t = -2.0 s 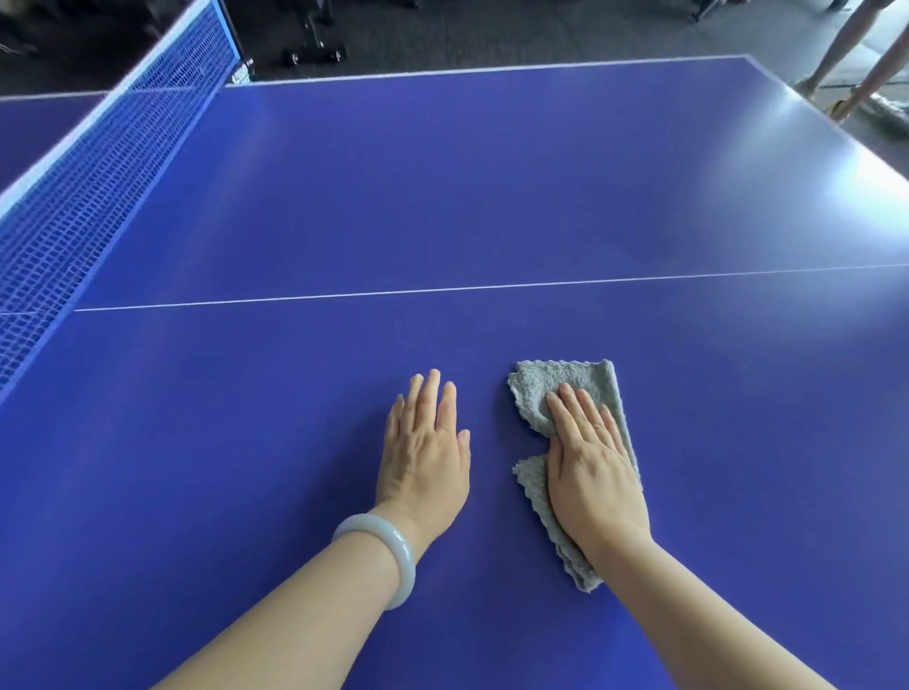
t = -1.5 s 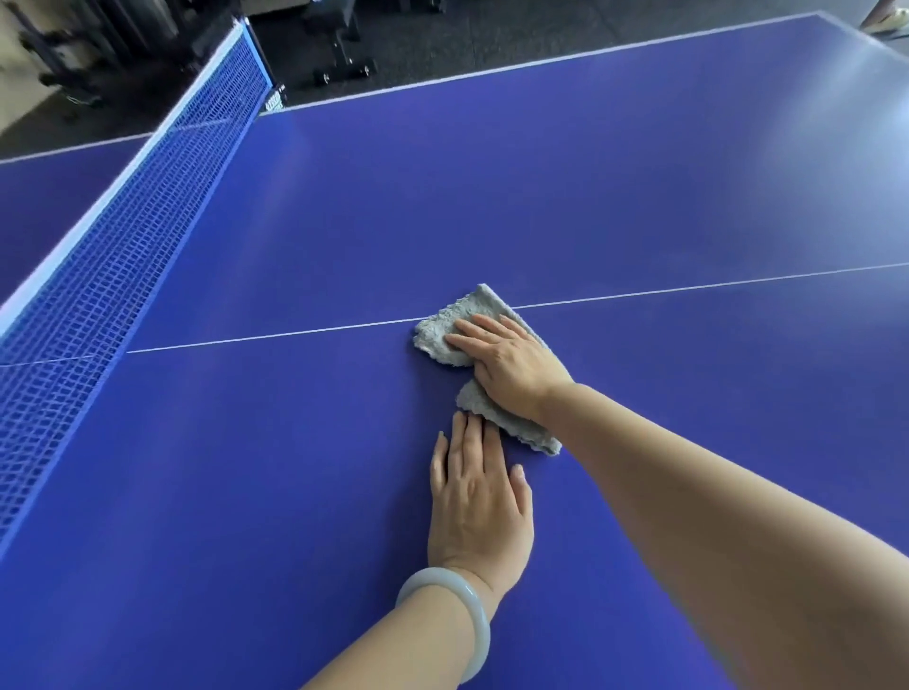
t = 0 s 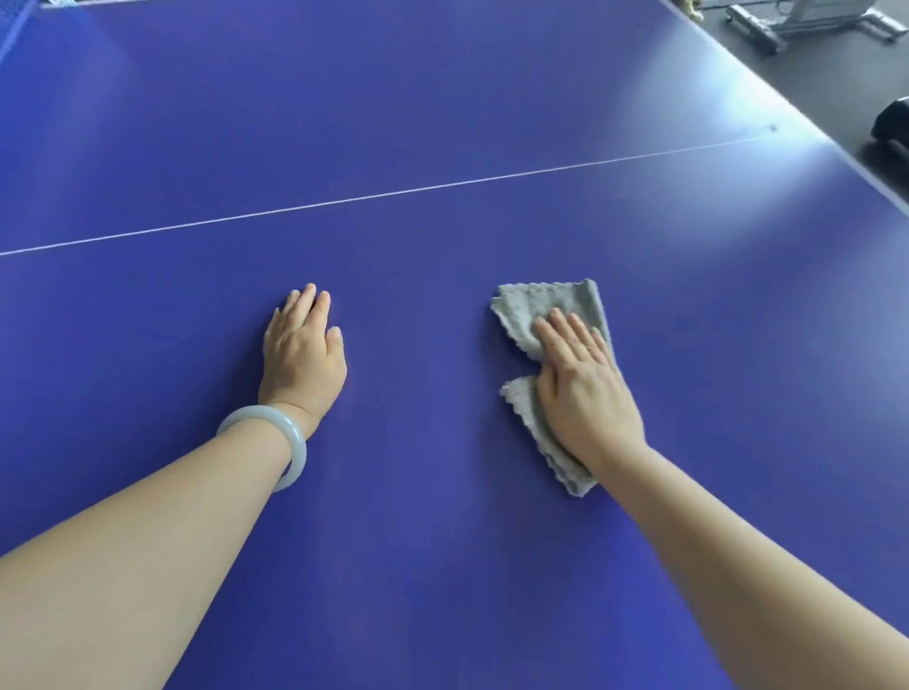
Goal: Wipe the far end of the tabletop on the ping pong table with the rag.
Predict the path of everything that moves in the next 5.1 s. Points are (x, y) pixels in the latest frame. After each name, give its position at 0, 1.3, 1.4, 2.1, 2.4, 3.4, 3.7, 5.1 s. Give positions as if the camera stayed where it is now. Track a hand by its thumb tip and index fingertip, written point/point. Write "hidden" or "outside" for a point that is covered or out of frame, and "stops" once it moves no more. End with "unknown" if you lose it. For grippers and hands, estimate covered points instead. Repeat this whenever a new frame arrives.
gray rag: (561, 377) (659, 619) (648, 620) outside outside outside outside outside
left hand: (327, 326)/(320, 293) (263, 636)/(251, 562) (263, 637)/(248, 561) (261, 639)/(242, 570) (493, 683)/(481, 593) outside/(548, 620) outside/(545, 622) (777, 398)/(750, 357)
right hand: (555, 363)/(547, 320) (632, 603)/(636, 532) (614, 603)/(646, 537) (696, 670)/(704, 585) (693, 664)/(705, 580) outside outside/(837, 658) (886, 487)/(849, 428)

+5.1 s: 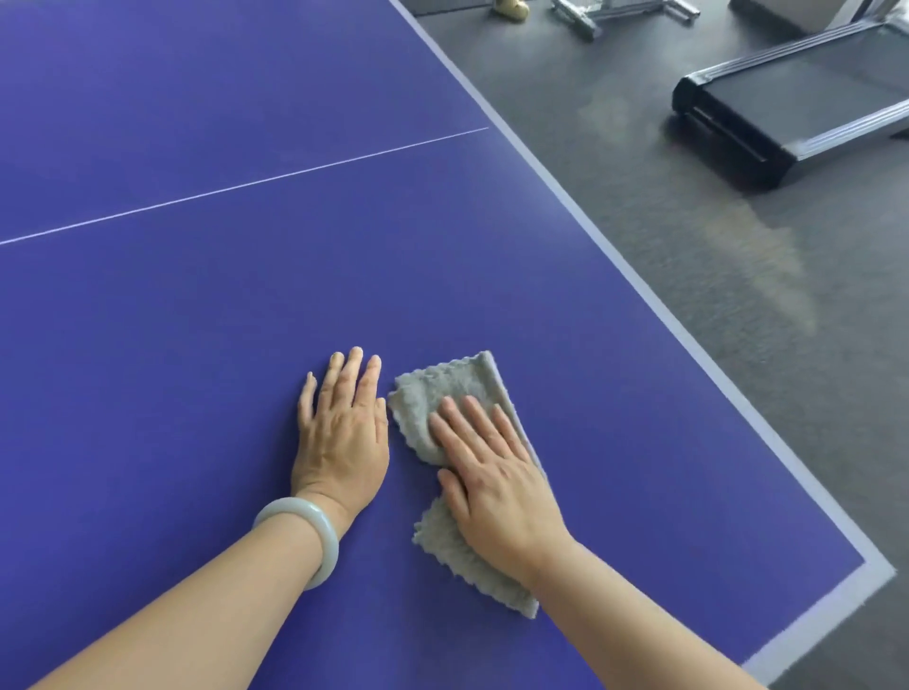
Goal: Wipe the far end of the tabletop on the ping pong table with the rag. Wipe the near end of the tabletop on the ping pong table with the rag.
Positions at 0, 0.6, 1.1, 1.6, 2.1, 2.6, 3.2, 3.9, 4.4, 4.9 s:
gray rag: (472, 477) (406, 399) (415, 317) (338, 233) (494, 190) (527, 300) (568, 411) outside outside hidden
left hand: (374, 397)/(369, 358) (356, 410)/(347, 369) (287, 314)/(262, 292) (291, 321)/(273, 298) (283, 322)/(262, 298) (282, 316)/(264, 293) (315, 493)/(308, 443) (201, 622)/(224, 570) outside unknown
right hand: (446, 464)/(438, 412) (379, 400)/(356, 361) (391, 305)/(386, 267) (318, 219)/(303, 199) (476, 181)/(479, 158) (516, 295)/(501, 261) (553, 401)/(540, 360) (331, 602)/(308, 608) outside unknown

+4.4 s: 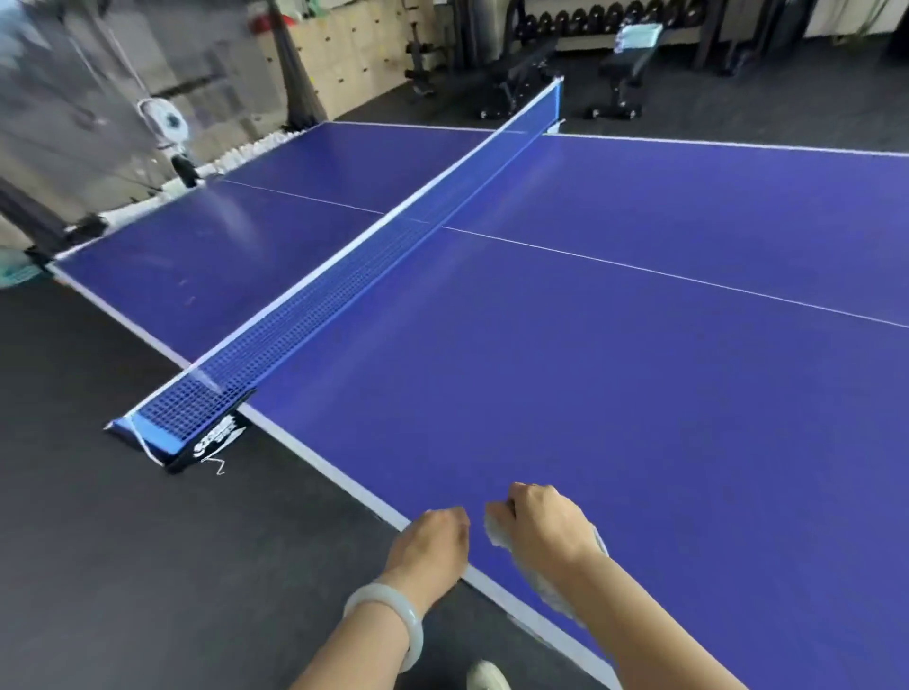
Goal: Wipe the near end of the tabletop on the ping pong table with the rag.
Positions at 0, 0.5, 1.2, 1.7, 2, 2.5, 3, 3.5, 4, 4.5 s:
gray rag: (540, 569) (194, 588) (26, 417) (130, 323) (148, 324) (200, 336) (248, 339) (247, 350) (264, 370) (300, 334)
left hand: (449, 525)/(457, 539) (115, 575)/(136, 584) outside (116, 330)/(124, 338) (166, 331)/(182, 325) (199, 325)/(198, 322) (232, 324)/(232, 323) (243, 301)/(262, 299) stops
right hand: (521, 528)/(523, 525) (156, 549)/(170, 555) (16, 408)/(26, 409) (136, 323)/(129, 323) (167, 315)/(149, 317) (224, 329)/(224, 334) (251, 336)/(273, 329) (258, 338)/(278, 326) (270, 361)/(290, 361) (306, 321)/(326, 317)

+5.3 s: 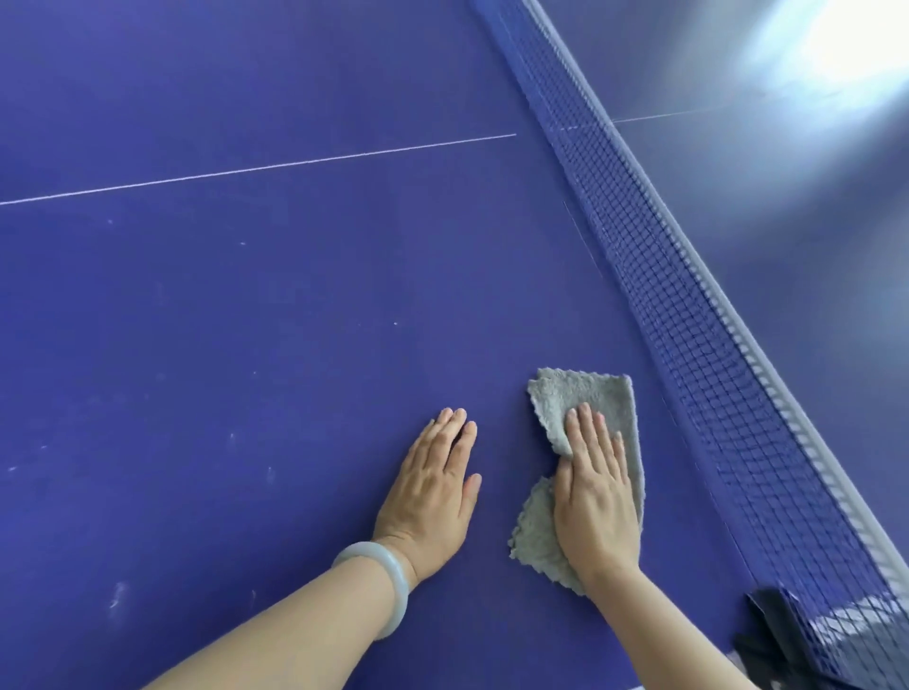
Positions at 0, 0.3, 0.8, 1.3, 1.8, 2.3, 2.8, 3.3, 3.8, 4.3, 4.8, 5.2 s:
gray rag: (582, 477) (593, 409) (511, 371) (521, 294) (502, 313) (414, 325) (546, 379) (552, 264) (459, 184) (448, 205) (432, 190) (531, 205)
left hand: (477, 470)/(471, 419) (398, 400)/(372, 364) (392, 396)/(360, 369) (395, 382)/(363, 365) (390, 387)/(363, 360) (387, 390)/(361, 355) (386, 402)/(366, 378) (434, 283)/(412, 258) (433, 281)/(412, 267) (433, 284)/(412, 271) (433, 282)/(410, 269) (433, 285)/(410, 262)
right hand: (570, 457)/(578, 411) (574, 380)/(598, 341) (489, 361)/(476, 322) (503, 280)/(507, 239) (482, 299)/(481, 258) (393, 325)/(370, 288) (529, 368)/(517, 323) (534, 245)/(538, 209) (437, 178)/(422, 152) (434, 199)/(418, 169) (423, 184)/(405, 159) (518, 200)/(515, 165)

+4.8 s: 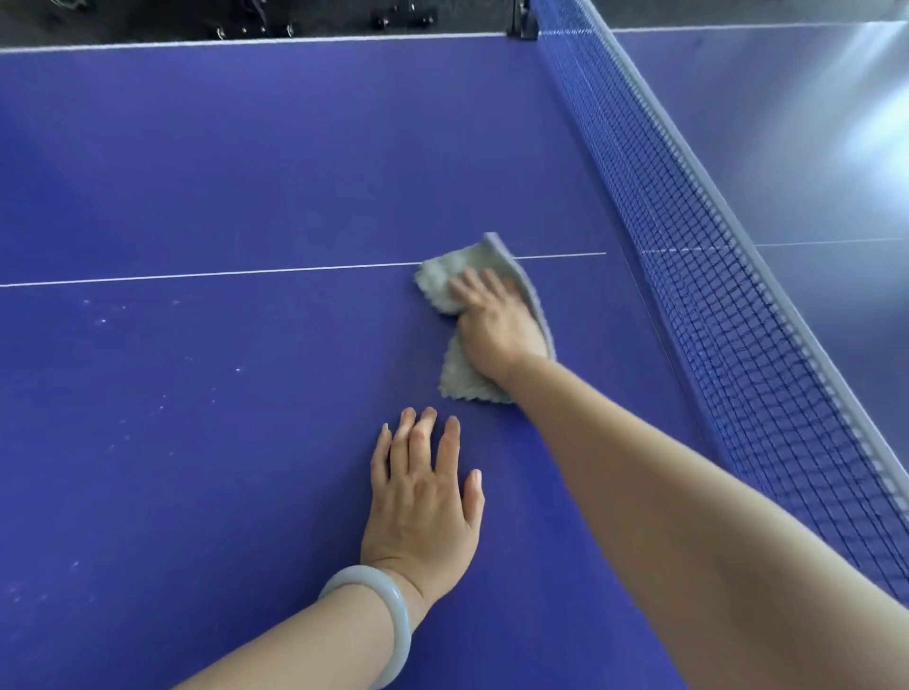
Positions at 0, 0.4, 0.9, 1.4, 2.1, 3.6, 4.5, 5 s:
gray rag: (487, 319) (620, 360) (556, 390) (545, 532) (431, 648) outside outside outside
left hand: (467, 470)/(441, 433) (467, 469)/(443, 423) (461, 465)/(450, 415) (345, 512)/(334, 473) (234, 585)/(242, 517) outside/(429, 683) outside outside
right hand: (476, 313)/(459, 277) (602, 352)/(602, 304) (537, 365)/(544, 324) (524, 511)/(520, 448) (416, 640)/(375, 577) outside/(544, 627) outside/(521, 650) outside

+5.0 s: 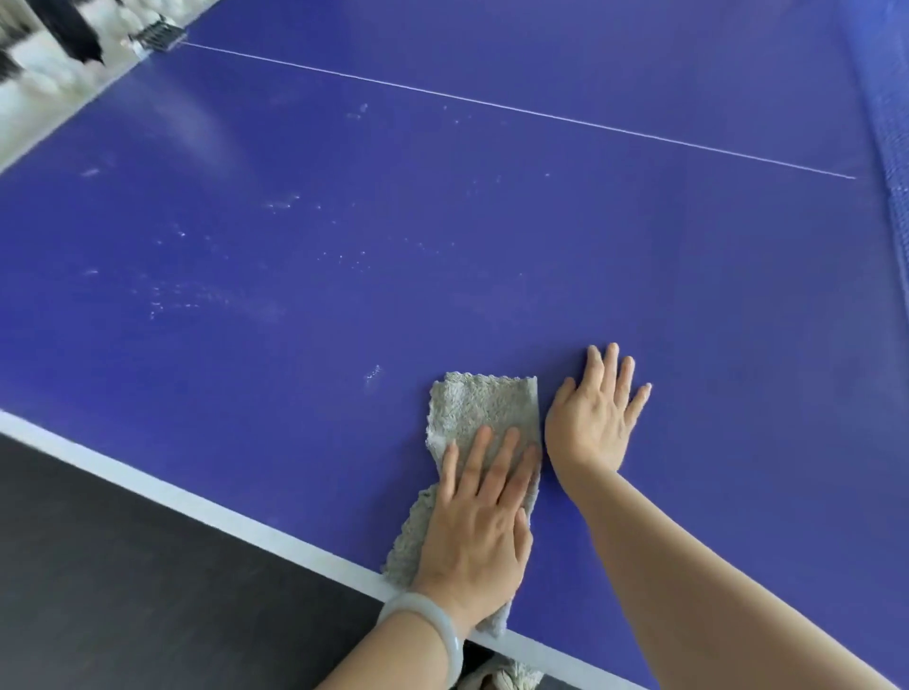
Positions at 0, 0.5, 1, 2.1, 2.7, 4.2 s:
gray rag: (472, 491) (330, 402) (416, 436) (503, 412) (508, 342) (514, 262)
left hand: (516, 508)/(521, 447) (381, 388)/(363, 339) (441, 406)/(429, 356) (516, 401)/(541, 364) (526, 328)/(546, 295) (538, 249)/(542, 219)
right hand: (579, 382)/(601, 347) (572, 380)/(601, 349) (569, 380)/(598, 349) (572, 377)/(596, 341) (570, 378)/(599, 345) (624, 236)/(666, 226)

